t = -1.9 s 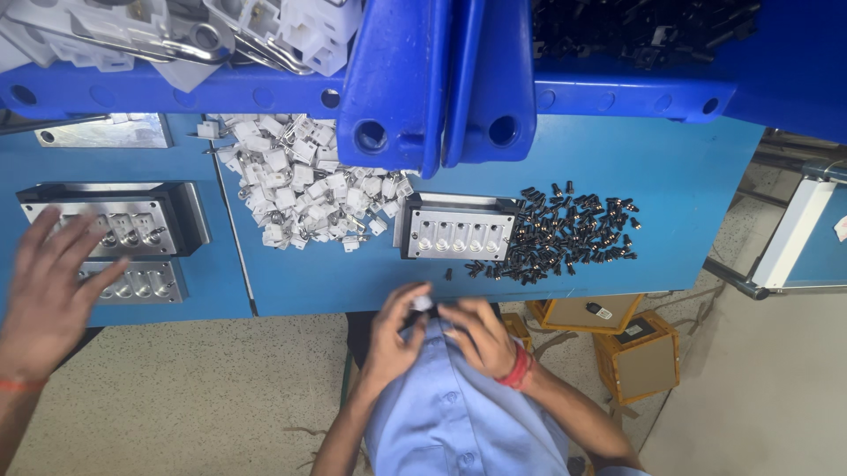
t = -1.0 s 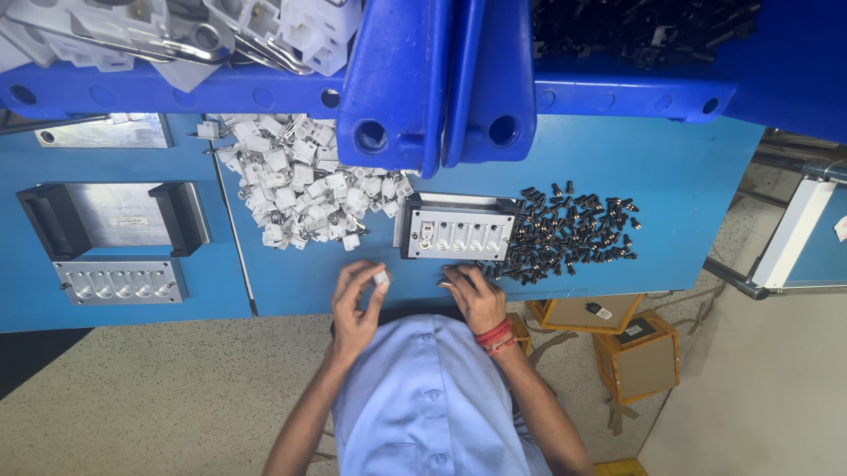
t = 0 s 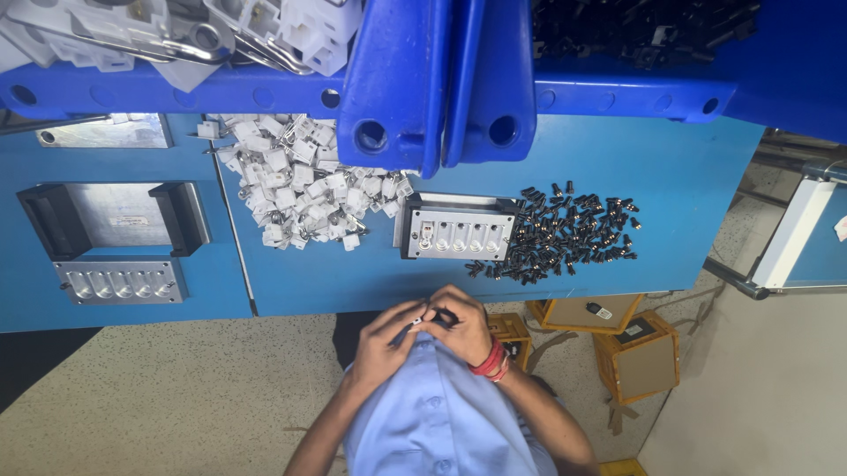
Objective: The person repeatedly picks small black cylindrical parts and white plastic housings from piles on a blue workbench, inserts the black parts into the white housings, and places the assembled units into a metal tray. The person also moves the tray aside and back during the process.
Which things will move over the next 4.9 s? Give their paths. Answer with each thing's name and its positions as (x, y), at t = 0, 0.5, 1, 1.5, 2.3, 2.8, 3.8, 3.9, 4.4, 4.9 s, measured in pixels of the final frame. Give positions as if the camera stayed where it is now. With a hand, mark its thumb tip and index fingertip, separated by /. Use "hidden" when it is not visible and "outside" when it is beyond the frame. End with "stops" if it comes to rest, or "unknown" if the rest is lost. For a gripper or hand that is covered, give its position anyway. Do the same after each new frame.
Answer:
white plastic housing: (418, 321) (407, 308) (443, 304) (445, 233) stops
white plastic housing: (351, 242) (351, 242) (351, 242) (355, 255) (403, 270) (419, 319) (461, 285) (473, 257) (462, 234) (462, 234)
thin black hand tool: (445, 317) (424, 329) (459, 311) (472, 302) (492, 290) (454, 318) (483, 272) (486, 267) (496, 285) hidden
left hand: (415, 327)/(421, 307) (411, 311)/(415, 290) (440, 340)/(433, 294) (354, 264)/(345, 253) (428, 270)/(428, 246) (422, 323)/(430, 302) (403, 290)/(393, 268) (368, 247)/(348, 242) (355, 225)/(342, 237) (358, 232)/(341, 232)
right hand: (415, 326)/(428, 314) (436, 364)/(431, 350) (438, 313)/(446, 289) (456, 258)/(466, 235) (473, 290)/(480, 276) (432, 322)/(440, 306) (452, 299)/(464, 274) (461, 269)/(475, 246) (475, 275)/(482, 261) (463, 278)/(468, 269)

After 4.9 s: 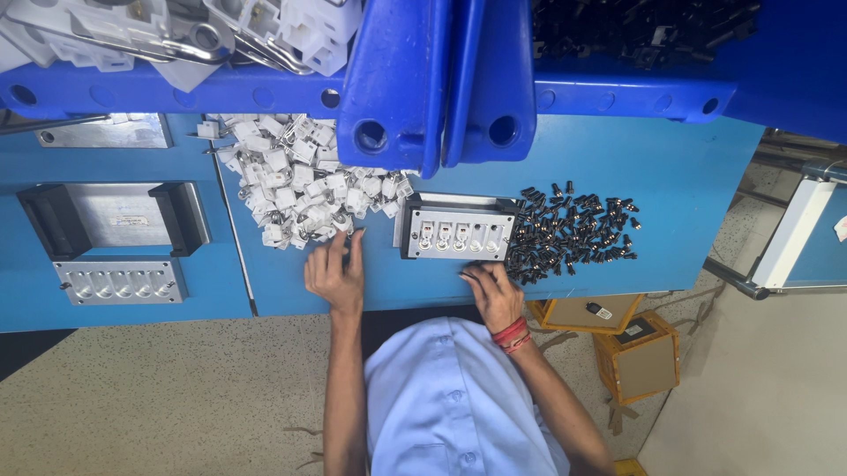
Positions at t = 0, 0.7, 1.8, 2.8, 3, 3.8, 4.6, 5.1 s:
white plastic housing: (351, 231) (415, 300) (425, 318) (479, 235) stops
white plastic housing: hidden hidden hidden (370, 284) (416, 301) (412, 309) (462, 303) (499, 233)
thin black hand tool: hidden hidden (449, 341) hidden hidden hidden (486, 318) (506, 304)
left hand: (357, 233)/(341, 234) (412, 311)/(415, 292) (428, 325)/(434, 300) (373, 286)/(360, 281) (417, 306)/(416, 291) (418, 314)/(422, 294) (470, 332)/(470, 286) (455, 262)/(448, 247)
right hand: (463, 279)/(468, 271) (442, 304)/(446, 293) (451, 362)/(448, 351) (475, 279)/(483, 268) (476, 276)/(479, 264) (453, 343)/(444, 336) (474, 322)/(480, 298) (492, 247)/(507, 219)

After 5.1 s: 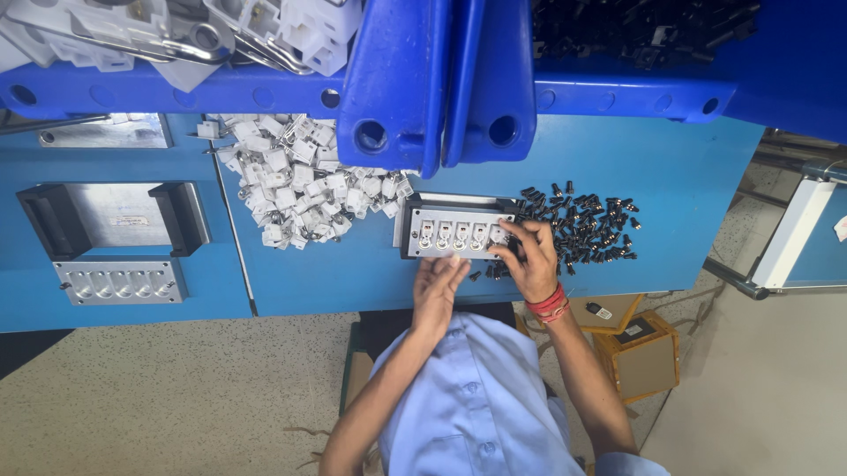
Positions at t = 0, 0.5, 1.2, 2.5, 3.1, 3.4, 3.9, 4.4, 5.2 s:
metal five-slot tray: (459, 234) (250, 279) (97, 230) stops
white plastic housing: (426, 233) (301, 231) (52, 228) stops
white plastic housing: (445, 234) (319, 232) (75, 228) stops
white plastic housing: (462, 234) (335, 232) (97, 228) stops
white plastic housing: (479, 234) (355, 232) (121, 227) stops
white plastic housing: (498, 234) (364, 231) (144, 226) stops
white plastic housing: hidden hidden hidden hidden hidden (331, 265) (401, 292) (410, 309) (437, 296)
thin black hand tool: (504, 306) (525, 291) (443, 306) (497, 293) hidden hidden hidden hidden (454, 305)
left hand: (453, 263)/(447, 248) (240, 302)/(230, 276) (150, 296)/(96, 260) (311, 229)/(258, 220) (321, 252)/(309, 238) (351, 267)/(327, 256) (422, 293)/(394, 294) (415, 312)/(418, 295) (434, 350)/(416, 289)
right hand: (490, 249)/(505, 220) (503, 283)/(516, 259) (429, 296)/(436, 284) (480, 293)/(478, 280) (406, 276)/(409, 267) (413, 307)/(417, 293) (429, 325)/(430, 309) (449, 307)/(440, 298) (428, 309)/(440, 281)

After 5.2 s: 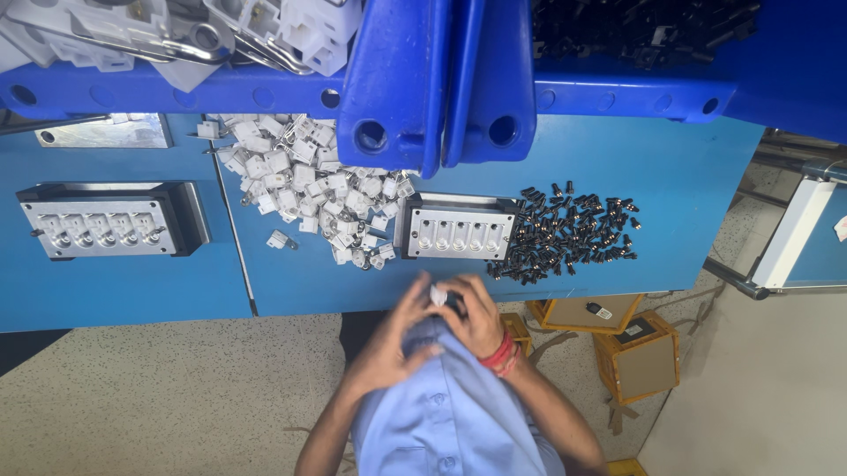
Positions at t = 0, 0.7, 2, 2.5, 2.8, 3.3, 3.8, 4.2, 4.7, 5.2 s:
white plastic housing: (438, 295) (428, 232) stops
white plastic housing: (278, 239) (294, 277) (422, 312) (423, 306) (448, 260) (446, 233) stops
white plastic housing: (385, 251) (385, 251) (385, 251) (385, 251) (385, 251) (395, 280) (425, 300) (434, 317) (416, 312) (421, 317)
thin black hand tool: (455, 304) (518, 288) (442, 339) hidden hidden hidden hidden (466, 318) (465, 342) (464, 369)
left hand: (435, 349)/(417, 288) (295, 275)/(282, 277) (425, 317)/(432, 297) (434, 324)/(438, 286) (409, 282)/(395, 257) (402, 290)/(395, 277) (426, 311)/(432, 287) (451, 329)/(449, 306) (423, 318)/(425, 296) (426, 324)/(434, 302)
right hand: (430, 308)/(441, 280) (499, 279)/(505, 264) (451, 374)/(449, 362) (449, 339)/(447, 320) (435, 275)/(450, 249) (501, 276)/(506, 264) (464, 287)/(473, 281) (441, 323)/(450, 308) (448, 365)/(452, 352) (435, 349)/(434, 334)

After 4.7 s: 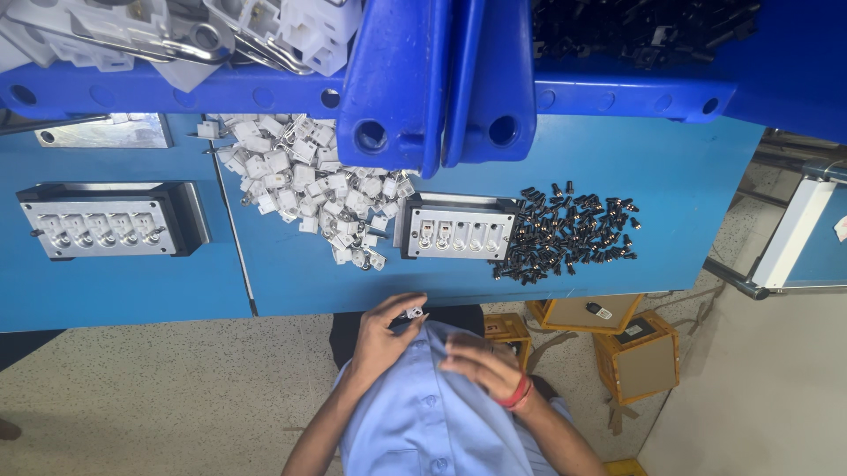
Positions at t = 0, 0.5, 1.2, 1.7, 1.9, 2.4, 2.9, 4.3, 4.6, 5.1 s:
white plastic housing: (414, 313) (420, 318) (462, 233) stops
white plastic housing: (377, 262) (377, 262) (374, 262) (418, 310) (425, 305) (417, 309) (409, 313) (479, 235) stops
white plastic housing: hidden hidden hidden (361, 257) (361, 257) (361, 257) (361, 257) (380, 297) (427, 309) (436, 316)
thin black hand tool: (463, 343) (462, 370) hidden hidden hidden hidden (432, 343) (511, 296) (500, 308) (481, 332)
left hand: (421, 319)/(423, 297) (424, 325)/(432, 303) (369, 282)/(380, 260) (429, 318)/(414, 307) (428, 310)/(429, 291) (431, 340)/(443, 321) (418, 318)/(419, 299) (386, 303)/(374, 295) (435, 317)/(435, 298) (439, 323)/(445, 298)
right hand: (446, 366)/(450, 354) (433, 350)/(432, 335) (454, 247)/(470, 222) (481, 267)/(495, 260) (457, 311)/(460, 302) (437, 342)/(454, 326) (441, 388)/(440, 377) (492, 286)/(502, 275) (477, 291)/(481, 279) (460, 311)/(463, 300)

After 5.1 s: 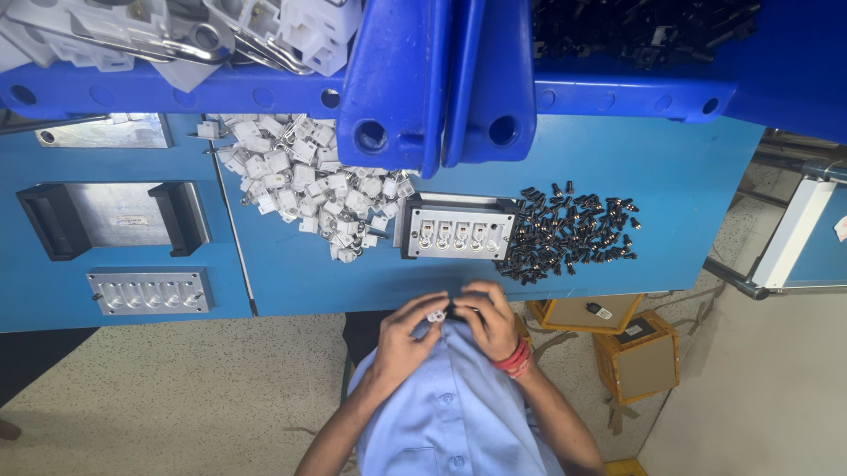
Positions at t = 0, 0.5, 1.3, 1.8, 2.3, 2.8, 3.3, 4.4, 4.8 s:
metal five-slot tray: (459, 234) (459, 234) (458, 232) (175, 273) (98, 226) stops
metal five-slot tray: (150, 291) (150, 291) (150, 291) (150, 291) (150, 291) (290, 324) (459, 232) stops
white plastic housing: (426, 233) (426, 233) (425, 231) (121, 264) (51, 224) stops
white plastic housing: (445, 234) (445, 234) (443, 232) (147, 272) (75, 224) stops
white plastic housing: (462, 234) (462, 234) (460, 232) (173, 279) (98, 223) stops
white plastic housing: (479, 235) (479, 235) (478, 234) (198, 285) (120, 223) stops
white plastic housing: (435, 316) (459, 282) (495, 232) (223, 292) (143, 222) stops
white plastic housing: hidden hidden hidden hidden hidden hidden hidden (398, 289) (419, 293)
thin black hand tool: (481, 333) (459, 360) (507, 317) (533, 292) hidden hidden hidden (418, 309) (433, 312)
left hand: (438, 323)/(445, 299) (423, 318)/(432, 297) (445, 258)/(446, 247) (146, 293)/(156, 270) (162, 294)/(124, 255) (288, 309)/(298, 282) (498, 266)/(501, 201) (386, 302)/(385, 276) (411, 303)/(421, 277)
right hand: (460, 311)/(463, 300) (439, 350)/(436, 338) (488, 249)/(509, 218) (517, 288)/(525, 271) (431, 310)/(441, 287) (514, 289)/(504, 283) (532, 289)/(534, 280) (411, 311)/(416, 296) (431, 314)/(436, 299)

